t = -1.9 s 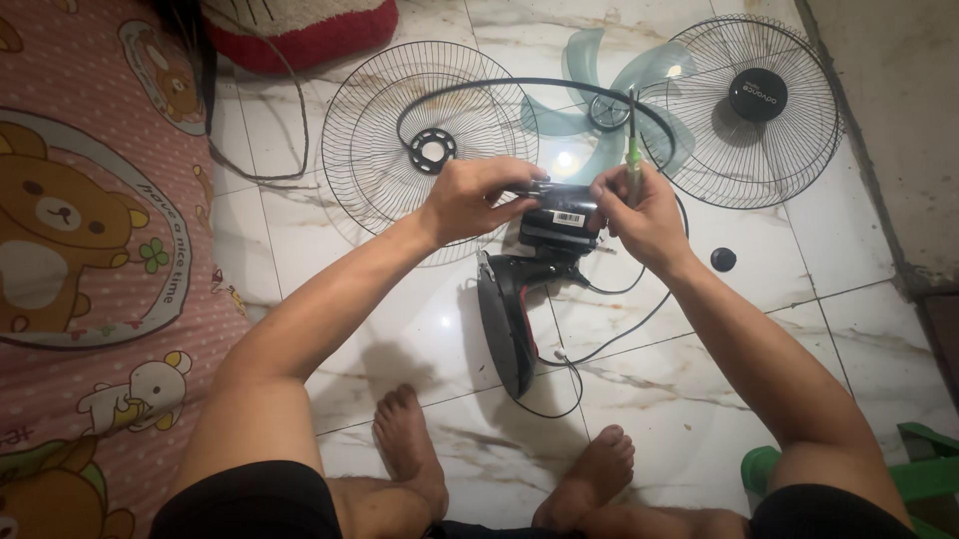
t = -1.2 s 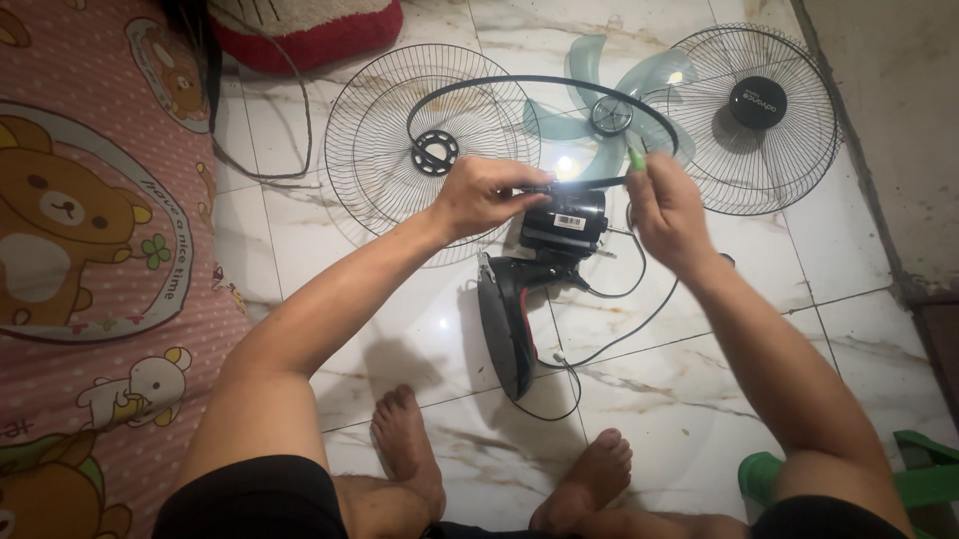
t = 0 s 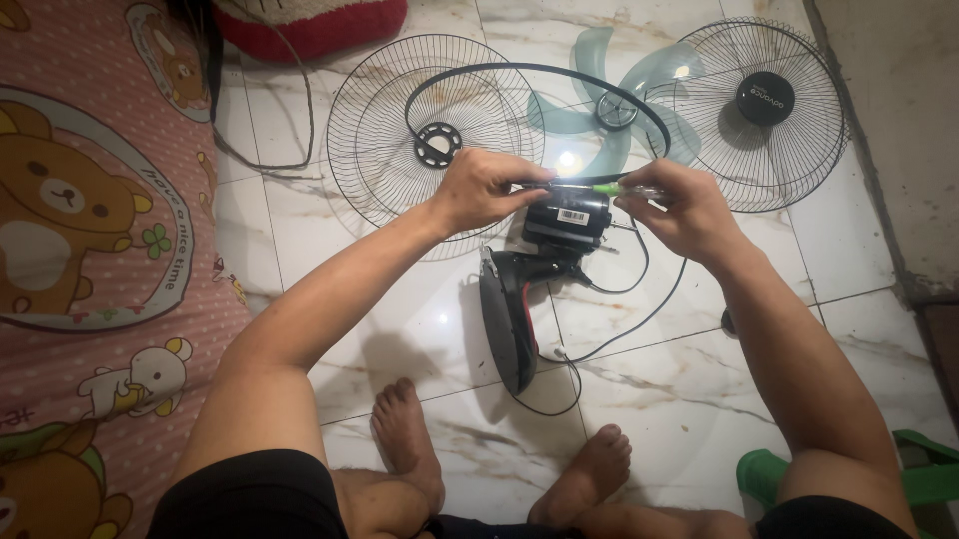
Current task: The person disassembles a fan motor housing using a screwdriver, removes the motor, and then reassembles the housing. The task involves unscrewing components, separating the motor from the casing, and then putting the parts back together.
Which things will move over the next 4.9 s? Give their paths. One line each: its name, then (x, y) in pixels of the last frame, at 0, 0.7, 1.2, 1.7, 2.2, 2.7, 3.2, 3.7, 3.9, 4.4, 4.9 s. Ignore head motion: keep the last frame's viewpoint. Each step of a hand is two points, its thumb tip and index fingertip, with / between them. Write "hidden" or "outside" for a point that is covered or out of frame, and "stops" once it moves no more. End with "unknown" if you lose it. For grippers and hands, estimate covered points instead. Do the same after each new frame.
black fan guard rim ring: (539, 124) (540, 123) (542, 123) (543, 125) (551, 130) (555, 133) stops
left hand: (544, 196)/(553, 178) (545, 197)/(551, 180) (546, 191)/(552, 174) (547, 194)/(553, 178) (553, 201)/(562, 185) stops
right hand: (619, 205)/(625, 187) (627, 205)/(624, 182) (628, 190)/(626, 179) (635, 188)/(629, 180) (642, 196)/(644, 191) (638, 206)/(650, 191) (640, 196)/(644, 192) (642, 198)/(640, 199) (638, 204)/(640, 196) (644, 199)/(641, 198) (634, 212)/(643, 195)

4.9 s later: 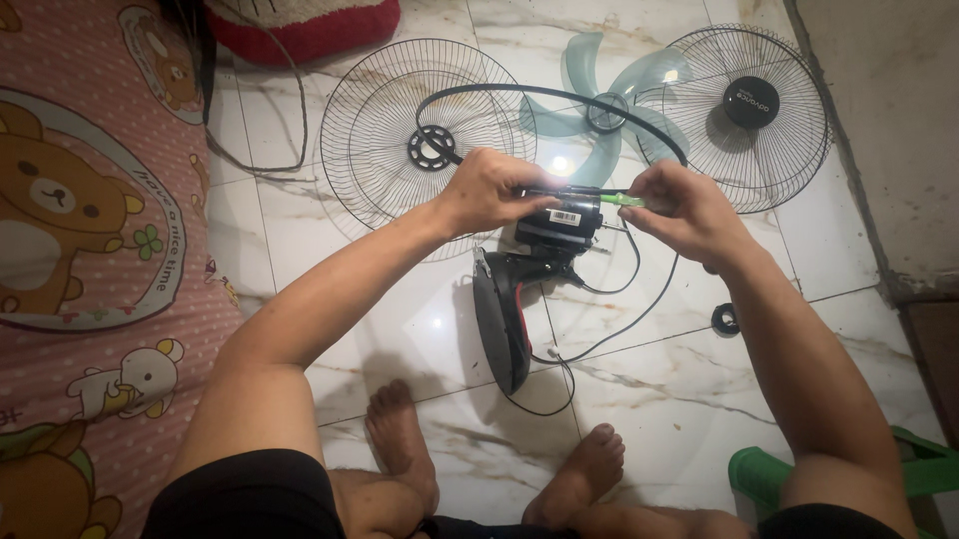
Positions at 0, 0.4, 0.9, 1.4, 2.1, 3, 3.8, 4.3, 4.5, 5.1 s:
black fan guard rim ring: (553, 139) (556, 144) (564, 149) (566, 149) (568, 152) (570, 157) (566, 147) stops
left hand: (553, 203)/(559, 187) (553, 208)/(564, 191) (556, 214)/(566, 195) (559, 213)/(571, 193) (559, 216)/(570, 195) (560, 222)/(569, 201) (556, 209)/(565, 191) stops
right hand: (626, 215)/(635, 199) (633, 203)/(631, 204) (632, 223)/(634, 214) (634, 224)/(641, 204) (629, 226)/(644, 204) (627, 226)/(634, 220) (632, 223)/(639, 202) (635, 207)/(639, 196) (635, 218)/(642, 202) (633, 219)/(643, 203)

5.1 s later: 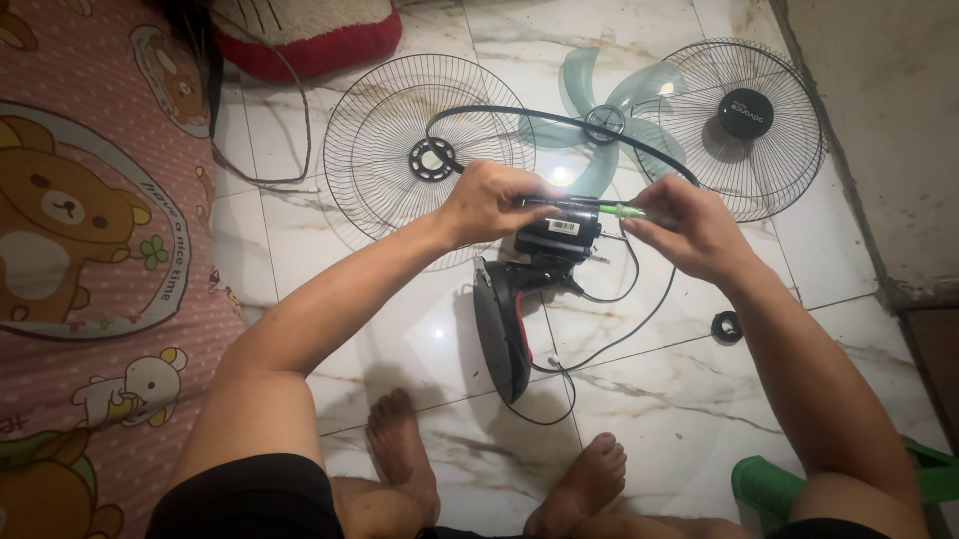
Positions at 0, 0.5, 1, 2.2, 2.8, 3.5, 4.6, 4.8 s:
right hand: (630, 226)/(639, 210) (639, 195)/(633, 219) (628, 221)/(631, 211) (636, 201)/(640, 221) (641, 206)/(641, 214) (641, 209)/(635, 219) (634, 225)/(642, 210) (641, 205)/(639, 210)

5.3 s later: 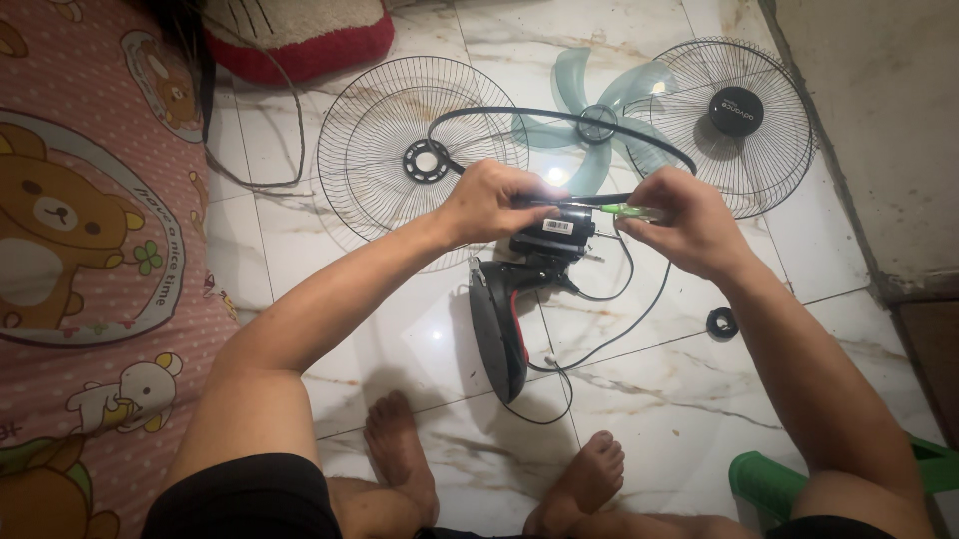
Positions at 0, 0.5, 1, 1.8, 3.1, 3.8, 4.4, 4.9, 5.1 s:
black fan guard rim ring: (562, 154) (563, 156) (567, 161) (570, 157) (572, 160) (574, 169) (585, 156) (635, 112) (662, 107)
green-handled screwdriver: (614, 208) (612, 211) (611, 213) (618, 213) (620, 212) (692, 196) (743, 185) (817, 178) (844, 192)
left hand: (552, 216)/(561, 196) (552, 216)/(562, 198) (550, 223)/(564, 204) (553, 217)/(567, 199) (557, 220)/(571, 200) (572, 232)/(583, 216) (585, 235)/(597, 223) (560, 207)/(525, 201) (549, 169)/(522, 179)
right hand: (619, 225)/(635, 207) (625, 215)/(632, 205) (632, 210)/(630, 209) (619, 237)/(640, 209) (624, 228)/(637, 211) (671, 200)/(675, 218) (701, 200)/(717, 204) (759, 192)/(782, 199) (787, 210)/(812, 217)

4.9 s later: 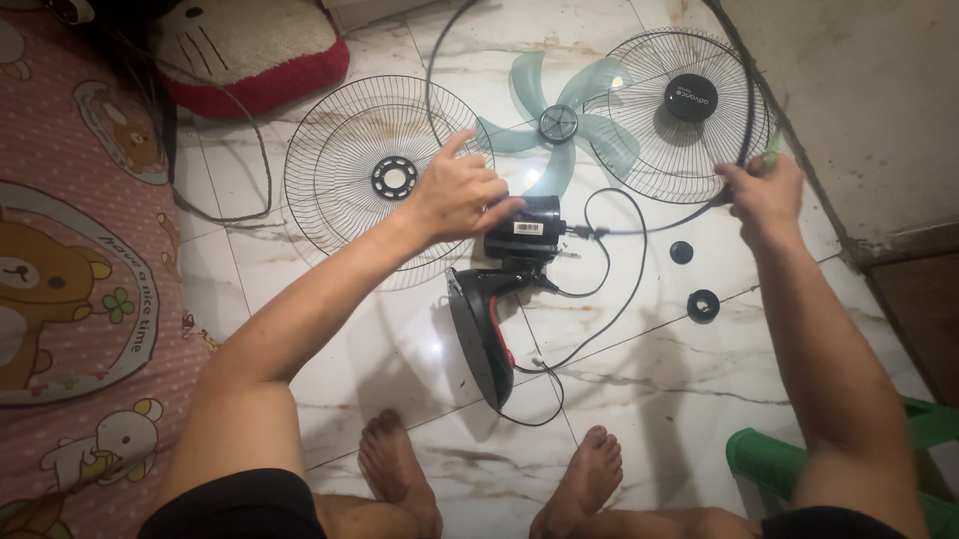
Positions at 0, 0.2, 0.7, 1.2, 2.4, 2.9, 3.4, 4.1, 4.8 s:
black fan guard rim ring: (589, 102) (616, 94) (715, 129) (781, 249) (767, 296) (753, 282) stops
green-handled screwdriver: (773, 147) (802, 158) (853, 224) (867, 348) (832, 359) (712, 269) (608, 249) (599, 231) (610, 238)
left hand: (522, 204)/(488, 202) (507, 169)/(483, 182) (568, 169)/(590, 118) (694, 213)/(694, 192) (695, 231)/(675, 227) (657, 193)/(639, 200) (565, 208)/(545, 212) (557, 273)/(531, 210) (547, 276)/(521, 198)
right hand: (720, 167)/(743, 171) (750, 181)/(775, 186) (800, 233)/(808, 242) (836, 351)/(848, 358) (821, 357)/(828, 377) (710, 272)/(713, 277) (597, 256)/(593, 263) (590, 239)/(594, 239) (597, 240)/(608, 229)

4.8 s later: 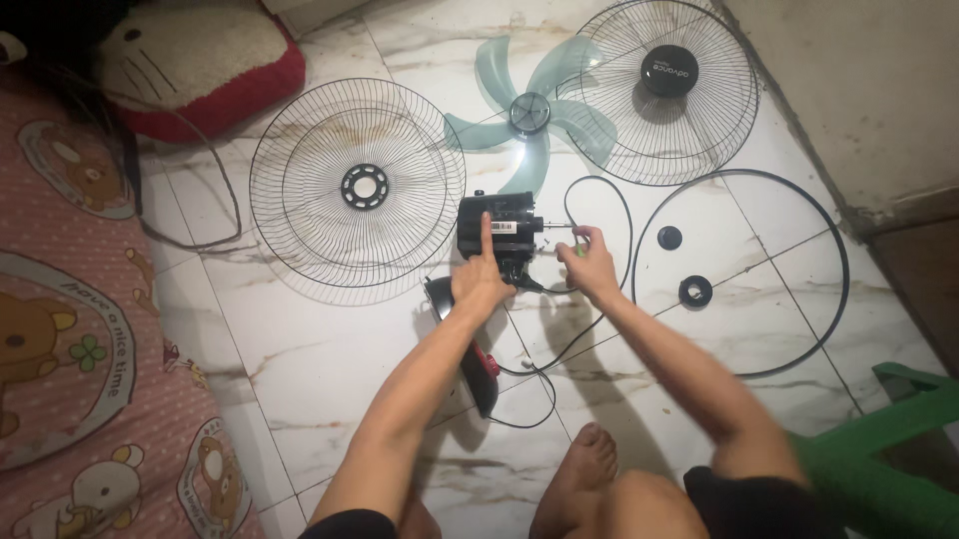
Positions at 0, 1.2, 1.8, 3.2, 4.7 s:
black fan motor with black and red base: (482, 292) (499, 311) (495, 312) (482, 321) (480, 305)
left hand: (513, 293)/(476, 213) (512, 303)/(453, 238) (505, 264)/(448, 239) (498, 299)/(442, 246) (494, 284)/(438, 237)
right hand: (564, 250)/(578, 235) (530, 253)/(523, 244) (521, 255)/(515, 238) (512, 257)/(504, 261) (522, 256)/(517, 241)

